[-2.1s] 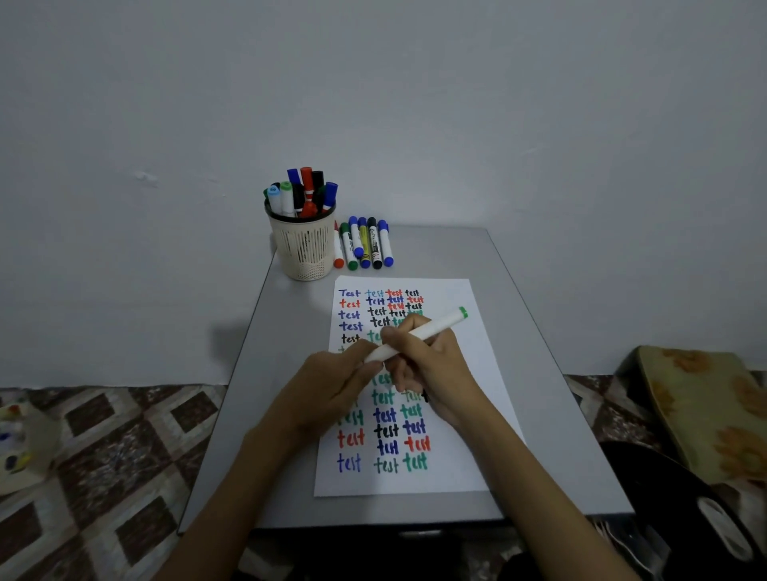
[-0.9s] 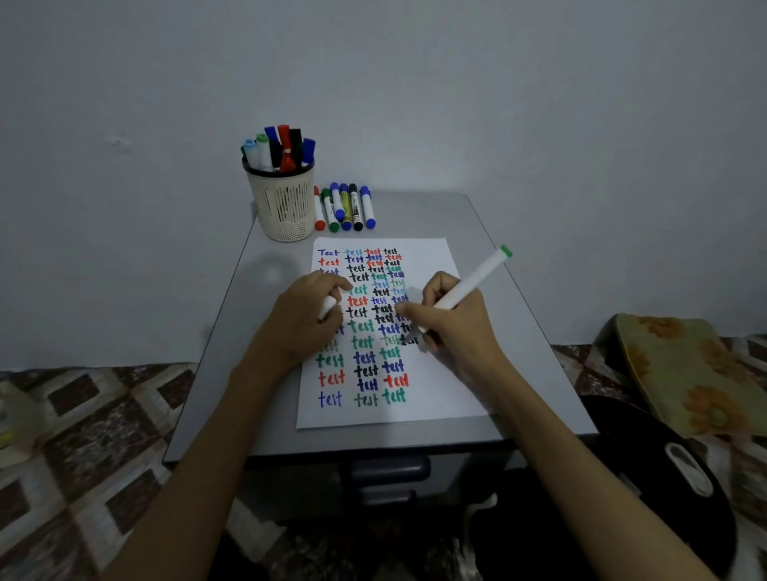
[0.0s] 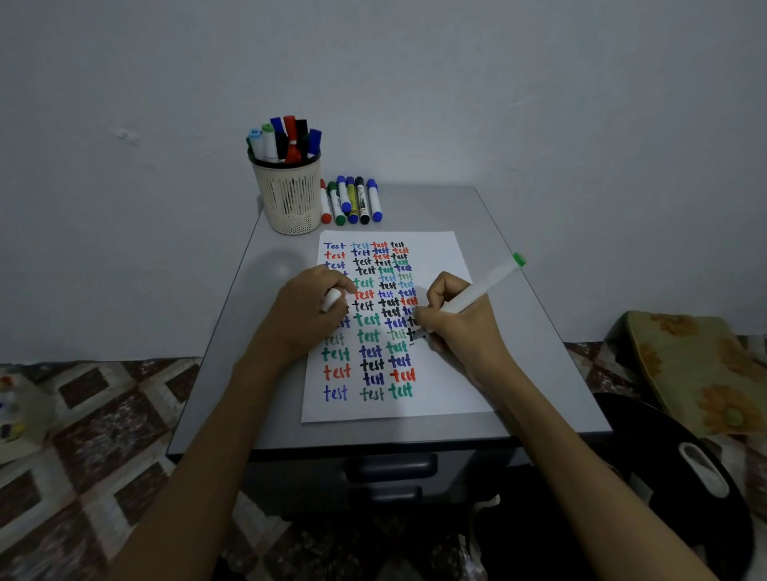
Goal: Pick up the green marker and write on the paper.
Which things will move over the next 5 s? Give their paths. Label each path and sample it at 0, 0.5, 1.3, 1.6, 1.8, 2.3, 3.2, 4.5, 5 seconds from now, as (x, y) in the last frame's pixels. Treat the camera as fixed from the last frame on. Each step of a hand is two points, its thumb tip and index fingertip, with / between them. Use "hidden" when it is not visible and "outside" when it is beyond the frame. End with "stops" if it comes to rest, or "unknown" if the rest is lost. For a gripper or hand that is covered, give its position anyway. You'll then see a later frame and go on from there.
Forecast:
white marker with green end: (470, 296) (475, 294) (477, 293) (477, 292) (479, 291) (458, 289) (421, 294) (365, 209) (272, 70)
white and green marker cap: (330, 300) (330, 298) (330, 299) (334, 301) (337, 301) (350, 291) (343, 293) (323, 192) outside
left hand: (344, 300)/(351, 291) (345, 299)/(352, 292) (345, 300)/(352, 293) (343, 309)/(358, 291) (347, 309)/(353, 284) (356, 297)/(354, 278) (346, 295)/(351, 278) (310, 267)/(293, 233) (326, 281)/(327, 255)
right hand: (415, 315)/(437, 312) (417, 318)/(440, 313) (426, 317)/(445, 311) (427, 316)/(442, 311) (429, 317)/(444, 309) (435, 285)/(439, 277) (420, 293)/(404, 287) (383, 215)/(372, 200) (275, 89)/outside

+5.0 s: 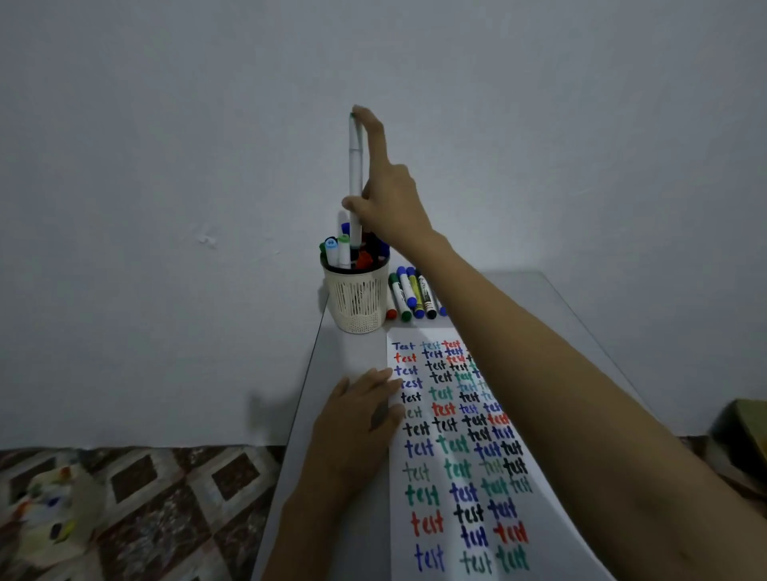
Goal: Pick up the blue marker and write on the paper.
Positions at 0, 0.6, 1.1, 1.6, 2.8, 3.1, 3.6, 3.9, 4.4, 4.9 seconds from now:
white marker with green end: (356, 192) (360, 248) stops
white and green marker cap: (355, 131) (356, 231) stops
blue whiteboard marker: (441, 308) (441, 308) (484, 288) (493, 404) (602, 470) (603, 466) (591, 467) (592, 469) (609, 472) (607, 471)
blue whiteboard marker cap: (436, 275) (436, 275) (461, 288) (428, 420) (411, 438) stops
left hand: (402, 395)/(401, 363) (403, 397)/(401, 366) (404, 404)/(403, 370) (465, 430)/(458, 385) (429, 437)/(442, 381) (431, 439)/(445, 394) (429, 441)/(440, 404) (428, 442)/(441, 407) (430, 442)/(442, 411) (428, 444)/(442, 416)
right hand: (352, 203)/(363, 111) (445, 245)/(429, 222) (485, 285)/(479, 281) (497, 383)/(494, 387) (518, 449)/(553, 460) (525, 452)/(561, 462) (520, 459)/(549, 467) (519, 458)/(548, 467) (535, 467)/(567, 474) (533, 471)/(565, 476)

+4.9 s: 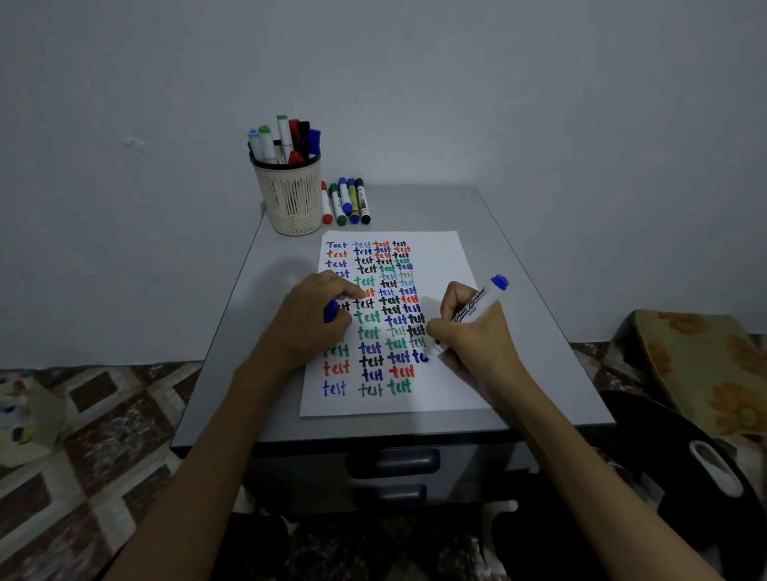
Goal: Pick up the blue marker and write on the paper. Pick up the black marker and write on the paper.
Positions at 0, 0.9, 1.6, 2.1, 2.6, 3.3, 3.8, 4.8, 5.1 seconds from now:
blue whiteboard marker: (471, 311) (474, 313) (455, 295) (425, 300) (405, 303) (349, 147) hidden hidden hidden
blue whiteboard marker cap: (331, 311) (331, 313) (349, 287) (356, 294) (351, 301) (332, 95) (310, 118) (277, 153) (277, 153)
white marker with black end: (363, 202) (363, 202) (363, 202) (363, 202) (363, 202) (363, 202) (366, 194) (376, 172) (362, 268)
black marker cap: (360, 182) (360, 182) (360, 182) (360, 182) (360, 182) hidden hidden (345, 177) (344, 223)
left hand: (345, 314)/(361, 295) (354, 310)/(358, 290) (350, 290)/(350, 271) (357, 300)/(356, 284) (356, 306)/(361, 288) (317, 285)/(318, 269) (318, 284)/(320, 266) (321, 272)/(311, 246) (348, 281)/(350, 262)
right hand: (428, 328)/(447, 325) (436, 322)/(452, 323) (438, 294)/(436, 281) (416, 301)/(423, 294) (398, 303)/(395, 303) (348, 146)/(342, 78) (283, 133)/(288, 140) (414, 172)/(407, 168) (402, 249)/(392, 248)

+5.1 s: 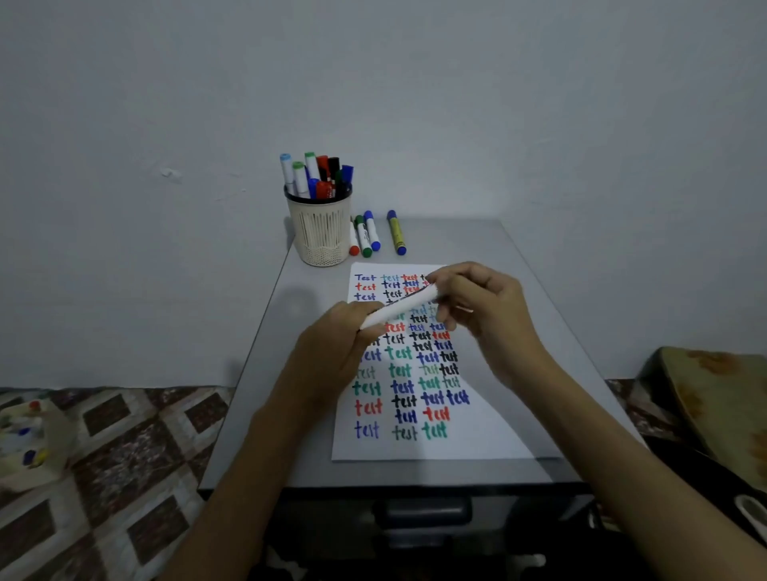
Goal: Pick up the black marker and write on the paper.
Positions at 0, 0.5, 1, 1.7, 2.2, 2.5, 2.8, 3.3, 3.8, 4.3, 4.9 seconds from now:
white marker with black end: (401, 307) (436, 324) (445, 311) (531, 365) (522, 363) (522, 368) (531, 366) (535, 368) (533, 366) (531, 362) (494, 346)
black marker cap: (373, 256) (377, 361) (366, 349) (369, 341) (368, 340) (366, 339) (367, 340) (366, 339) (365, 339) (365, 339) (385, 332)
left hand: (383, 317)/(381, 296) (408, 344)/(408, 334) (404, 340)/(402, 317) (367, 346)/(386, 324) (368, 346)/(383, 328) (367, 346)/(382, 329) (366, 346)/(383, 329) (366, 345)/(383, 330) (366, 346)/(383, 329) (365, 348)/(383, 327) (390, 341)/(397, 320)
right hand: (438, 286)/(428, 285) (401, 325)/(413, 331) (413, 310)/(423, 313) (468, 380)/(488, 377) (456, 382)/(486, 384) (455, 379)/(485, 382) (468, 383)/(491, 382) (470, 379)/(495, 382) (475, 379)/(497, 382) (475, 379)/(498, 381) (480, 337)/(481, 333)

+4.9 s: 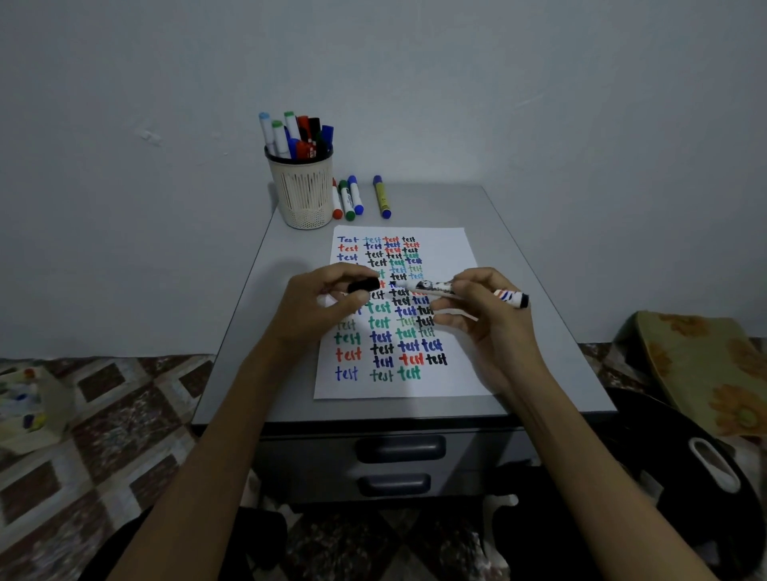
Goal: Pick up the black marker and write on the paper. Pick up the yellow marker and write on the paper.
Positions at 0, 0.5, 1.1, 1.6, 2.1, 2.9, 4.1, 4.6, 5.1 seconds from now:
white marker with black end: (463, 292) (430, 289) (409, 300) (378, 158) (306, 108) (313, 146) stops
black marker cap: (364, 285) (364, 290) (358, 296) (354, 133) (304, 67) (316, 124) stops
yellow marker with blue end: (382, 198) (382, 198) (382, 198) (382, 198) (382, 198) (400, 180) (420, 282) (416, 284) (412, 279)
dark blue cap of yellow marker: (378, 180) (378, 180) (378, 180) (378, 180) (374, 178) (367, 174) hidden hidden (340, 306)
left hand: (369, 293)/(376, 274) (370, 301)/(375, 277) (363, 291)/(369, 281) (327, 272)/(321, 246) (329, 279)/(328, 253) (331, 280)/(327, 253) (375, 289)/(387, 295) (384, 299)/(389, 298) (377, 301)/(388, 283)
right hand: (453, 288)/(453, 283) (424, 292)/(426, 286) (401, 306)/(399, 302) (385, 174)/(380, 150) (308, 111)/(307, 57) (415, 183)/(412, 176) (379, 289)/(389, 292) (388, 283)/(398, 288) (385, 287)/(395, 286)

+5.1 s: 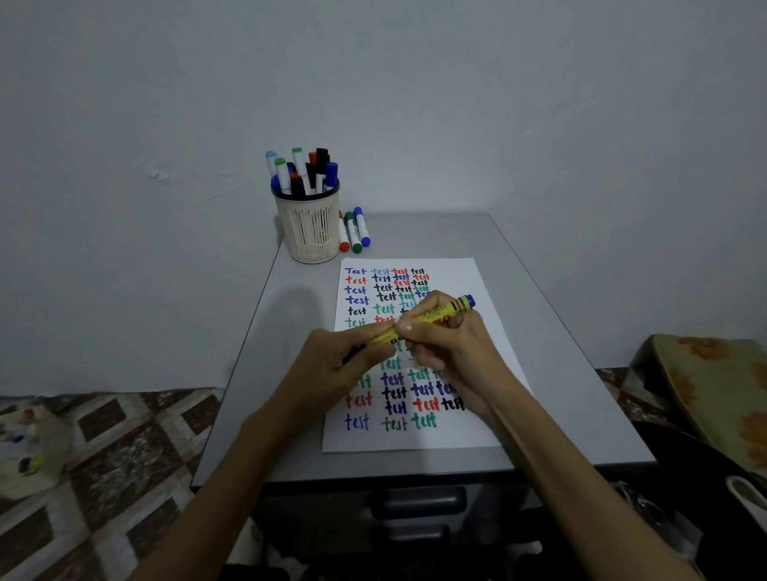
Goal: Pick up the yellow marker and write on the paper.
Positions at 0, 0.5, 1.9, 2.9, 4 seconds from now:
yellow marker with blue end: (425, 320) (491, 313) (506, 362) (515, 363) (545, 360)
left hand: (389, 344)/(399, 323) (383, 347)/(394, 307) (378, 353)/(386, 332) (377, 354)/(385, 334) (374, 352)/(387, 340)
right hand: (397, 329)/(407, 327) (447, 311)/(464, 310) (446, 383)/(469, 383) (454, 384)/(478, 382) (470, 346)/(507, 364)

